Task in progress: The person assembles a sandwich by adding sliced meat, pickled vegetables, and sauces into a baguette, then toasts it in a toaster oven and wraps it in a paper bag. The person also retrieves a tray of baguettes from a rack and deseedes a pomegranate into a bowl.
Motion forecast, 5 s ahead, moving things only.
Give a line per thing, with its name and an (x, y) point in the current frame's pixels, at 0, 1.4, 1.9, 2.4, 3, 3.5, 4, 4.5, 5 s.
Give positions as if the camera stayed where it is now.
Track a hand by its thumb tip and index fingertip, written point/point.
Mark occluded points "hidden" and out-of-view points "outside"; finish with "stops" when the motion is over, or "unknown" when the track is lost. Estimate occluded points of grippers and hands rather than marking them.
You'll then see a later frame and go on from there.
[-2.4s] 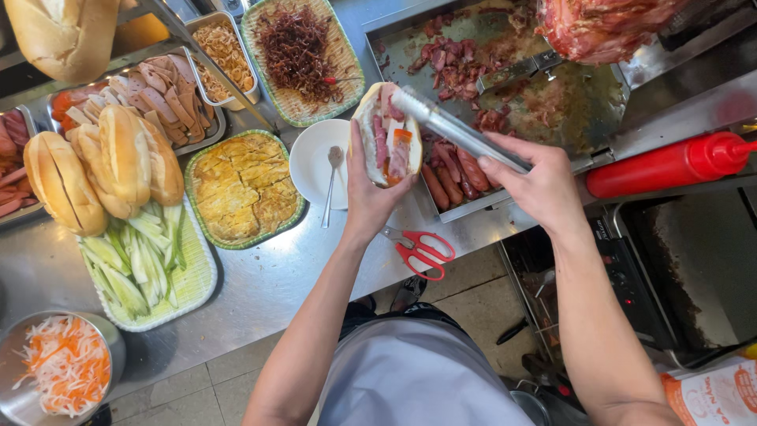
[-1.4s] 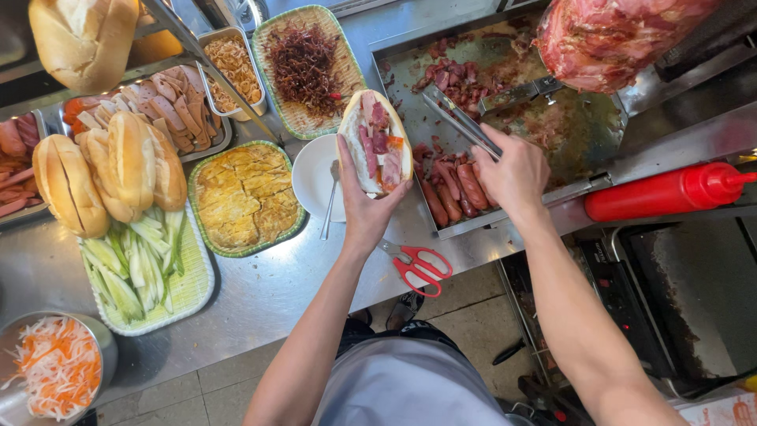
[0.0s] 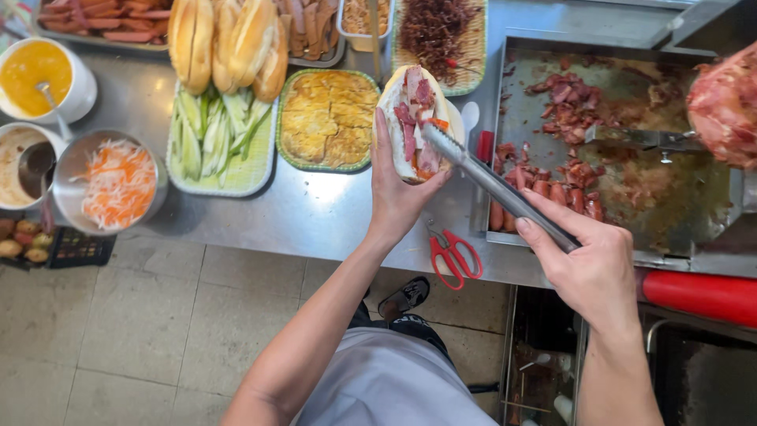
filled baguette sandwich: (416, 125) outside outside outside outside outside outside outside outside
metal tongs: (499, 189) outside outside outside outside (35, 147) (11, 100) (60, 170) (43, 143)
portion of grilled meat slices: (416, 95) outside outside outside outside outside outside outside hidden
left hand: (448, 174)/(373, 109) (28, 154)/outside outside (10, 138)/outside (41, 148)/outside (43, 144)/outside (52, 172)/outside (51, 155)/outside (21, 166)/outside
right hand: (522, 221)/(533, 190) outside outside outside outside (45, 173)/(54, 124) (32, 147)/(34, 95) (76, 209)/(80, 162) (66, 186)/(68, 142)

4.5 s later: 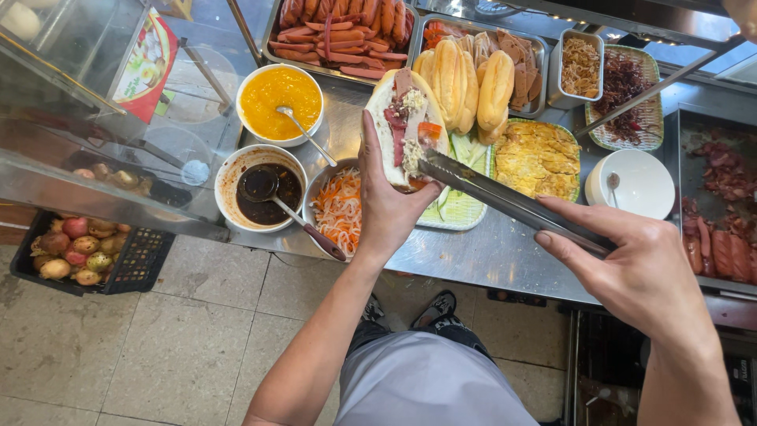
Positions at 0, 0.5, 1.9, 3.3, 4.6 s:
filled baguette sandwich: (406, 130) (410, 147) (246, 219) (286, 188) (209, 248)
metal tongs: (511, 202) (498, 177) (358, 209) (347, 230) (355, 226)
clump of pale meat floss: (412, 136) (418, 133) (246, 215) hidden hidden
portion of pickled carrot and radish: hidden hidden (324, 197) (275, 193) (207, 246)
left hand: (445, 184)/(361, 112) (415, 191)/(367, 129) (289, 258)/(209, 219) (338, 223)/(238, 184) (212, 292)/(170, 258)
right hand: (549, 240)/(552, 198) (530, 218)/(537, 179) (387, 227)/(380, 204) (387, 267)/(386, 229) (319, 265)/(327, 222)

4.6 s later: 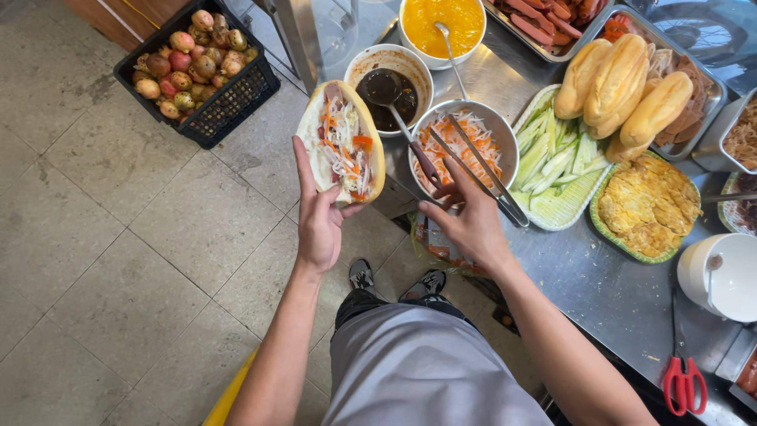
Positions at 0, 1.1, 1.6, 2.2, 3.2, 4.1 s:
filled baguette sandwich: (342, 143) (370, 137) (390, 104) (387, 126) (726, 290) outside
sauce ladle with brown handle: (406, 130) (468, 107) (493, 128) (507, 109) (484, 163) (484, 163)
portion of pickled carrot and radish: (341, 140) (370, 135) (403, 122) (389, 126) (730, 293) hidden
left hand: (335, 188)/(297, 139) (360, 182)/(333, 125) (379, 145)/(340, 72) (373, 188)/(340, 116) (689, 281)/(689, 258) outside
right hand: (431, 200)/(451, 159) (561, 126)/(552, 116) (615, 162)/(601, 151) (593, 168)/(579, 152) outside/(741, 311) outside

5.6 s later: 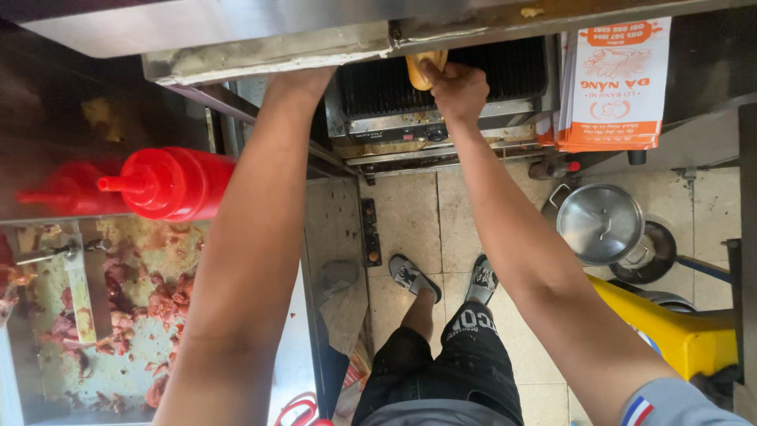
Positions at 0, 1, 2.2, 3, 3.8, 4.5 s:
sandwich press lid: hidden (439, 78) (324, 137) stops
red-handled scissors: (296, 414) (296, 414) outside outside stops
left hand: (349, 12)/outside (417, 149)/(401, 111) outside outside outside outside
right hand: (426, 65)/(433, 77) (420, 183)/(414, 172) outside outside outside outside

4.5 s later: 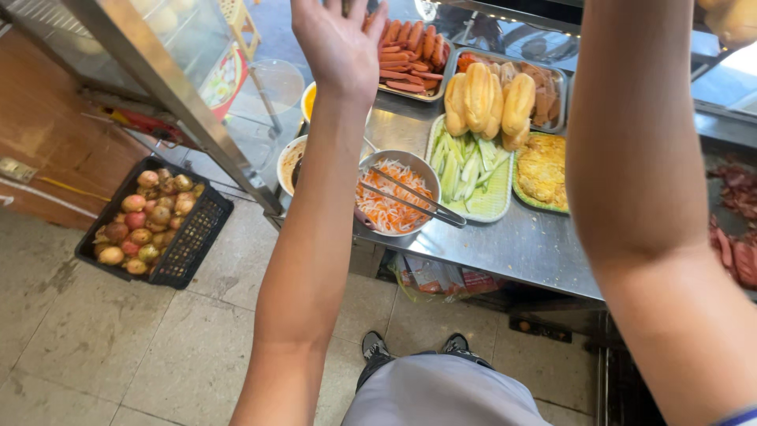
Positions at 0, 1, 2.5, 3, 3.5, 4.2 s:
clear plastic bag: hidden (650, 265) (583, 243) (591, 156) (571, 211) (571, 211)
left hand: outside (646, 237)/(640, 241) (580, 230)/(579, 215) (525, 199)/(549, 170) (628, 280)/(628, 275) outside
right hand: outside/(522, 3) (712, 257)/(685, 251) (591, 248)/(626, 202) (644, 194)/(659, 174) (689, 354)/(698, 333) outside

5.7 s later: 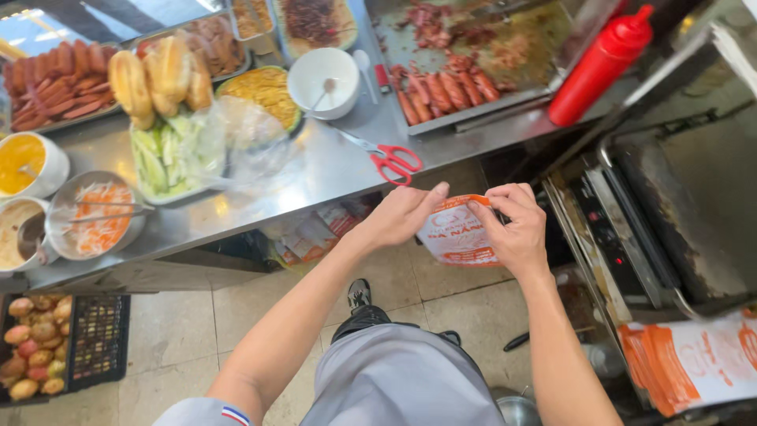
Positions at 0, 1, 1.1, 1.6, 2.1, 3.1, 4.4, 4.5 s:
metal tongs: hidden outside (5, 121) (511, 43) (736, 264) outside stops
orange and white paper bag: (459, 232) (233, 247) (257, 232) (458, 211) (574, 248) (564, 225) (573, 224) (574, 224)
sandwich press lid: (686, 213) (686, 213) (686, 213) (686, 213) (686, 213) (681, 245) stops
left hand: (447, 196)/(437, 213) (203, 243)/(211, 241) (226, 228)/(230, 229) (463, 196)/(465, 194) (583, 236)/(585, 228) (590, 217)/(596, 216) (592, 224)/(596, 215) (593, 223)/(596, 217)
right hand: (472, 206)/(482, 204) (139, 188)/(137, 170) (167, 173)/(168, 154) (513, 165)/(506, 149) (657, 306)/(634, 295) (703, 264)/(696, 268) (695, 261)/(695, 267) (696, 262)/(698, 267)

